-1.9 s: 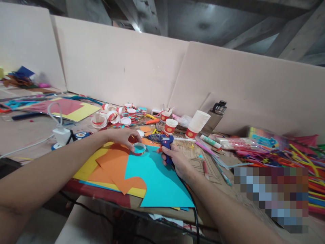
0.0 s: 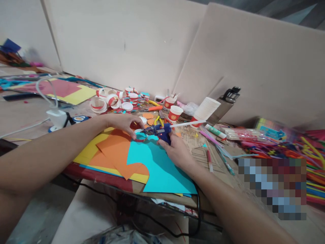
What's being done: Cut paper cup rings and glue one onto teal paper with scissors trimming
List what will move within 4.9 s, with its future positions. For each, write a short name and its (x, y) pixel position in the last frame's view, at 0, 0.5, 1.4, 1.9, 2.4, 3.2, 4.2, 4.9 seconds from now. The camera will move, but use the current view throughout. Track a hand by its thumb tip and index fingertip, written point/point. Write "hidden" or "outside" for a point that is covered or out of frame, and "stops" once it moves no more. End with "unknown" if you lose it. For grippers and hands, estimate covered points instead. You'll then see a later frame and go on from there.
blue hot glue gun: (162, 133) (155, 131) (185, 122) (192, 120) (192, 120) (201, 115) (195, 118) (198, 117)
teal paper sheet: (160, 165) (160, 165) (160, 165) (160, 165) (161, 163) (153, 129) (143, 121) (154, 130)
red and white paper cup ring: (140, 136) (140, 137) (140, 136) (140, 136) (140, 136) (127, 124) (153, 139) (158, 146)
left hand: (135, 139)/(143, 130) (135, 139)/(142, 130) (148, 122)/(146, 123) (155, 144)/(159, 136) (155, 144)/(161, 133) (145, 116)/(142, 115) (142, 129)/(142, 122) (156, 143)/(162, 134)
right hand: (158, 140)/(159, 137) (154, 139)/(155, 131) (180, 127)/(182, 128) (184, 124)/(187, 124) (185, 124)/(188, 124) (194, 120)/(195, 118) (187, 123)/(189, 121) (189, 122)/(192, 122)

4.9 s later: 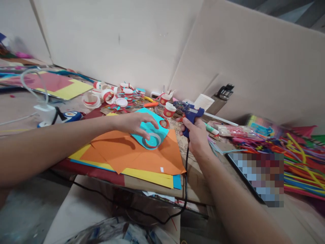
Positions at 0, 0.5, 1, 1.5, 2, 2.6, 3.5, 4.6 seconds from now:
blue hot glue gun: (190, 113) (186, 119) (182, 122) (183, 123) (175, 135) (168, 138) stops
teal paper sheet: (147, 125) (145, 119) stops
left hand: (149, 138)/(156, 129) (149, 142)/(159, 133) (149, 145)/(159, 137) (148, 146)/(157, 137) stops
right hand: (182, 118)/(185, 118) (179, 124)/(182, 125) (176, 127)/(177, 128) (176, 130)/(179, 130) (173, 141)/(173, 139) (167, 144)/(168, 142) (166, 143)/(170, 145) (168, 143)/(170, 144)

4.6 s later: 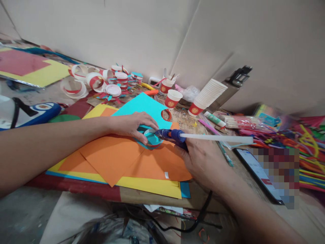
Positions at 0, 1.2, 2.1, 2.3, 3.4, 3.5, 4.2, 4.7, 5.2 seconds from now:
blue hot glue gun: (173, 136) (171, 135) (170, 133) (170, 130) (170, 130) (171, 130) (169, 130) (174, 131) (172, 131)
right hand: (174, 142)/(175, 142) (171, 143)/(175, 142) (181, 149)/(178, 146) (177, 142)/(175, 138) (179, 142)/(179, 141) (180, 143)/(180, 142) (179, 142)/(180, 143) (176, 140)/(178, 138) (172, 140)/(172, 137)

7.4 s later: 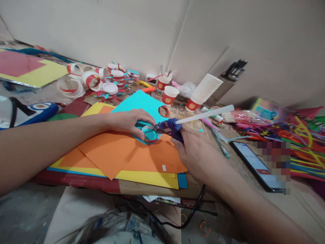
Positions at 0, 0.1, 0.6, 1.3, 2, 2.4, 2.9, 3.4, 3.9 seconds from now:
blue hot glue gun: (171, 127) (171, 128) (172, 127) (172, 127) (185, 123) (184, 119) (184, 121) stops
right hand: (175, 138)/(173, 134) (175, 137)/(174, 133) (176, 137)/(173, 131) (176, 138)/(175, 133) (181, 132)/(183, 133) (184, 128)/(184, 126) (183, 130)/(182, 129) stops

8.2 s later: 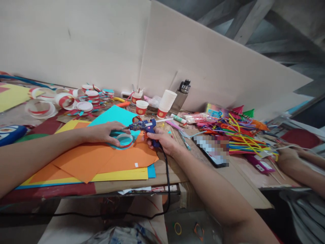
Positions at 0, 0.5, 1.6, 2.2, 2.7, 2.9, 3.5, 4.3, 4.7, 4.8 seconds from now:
left hand: (122, 144)/(129, 133) (122, 144)/(129, 132) (122, 144)/(129, 132) (122, 144)/(130, 132) (123, 144)/(130, 133) (123, 144)/(130, 133) (122, 143)/(130, 133) (113, 115)/(113, 112) (113, 119)/(109, 112) (113, 119)/(108, 112)

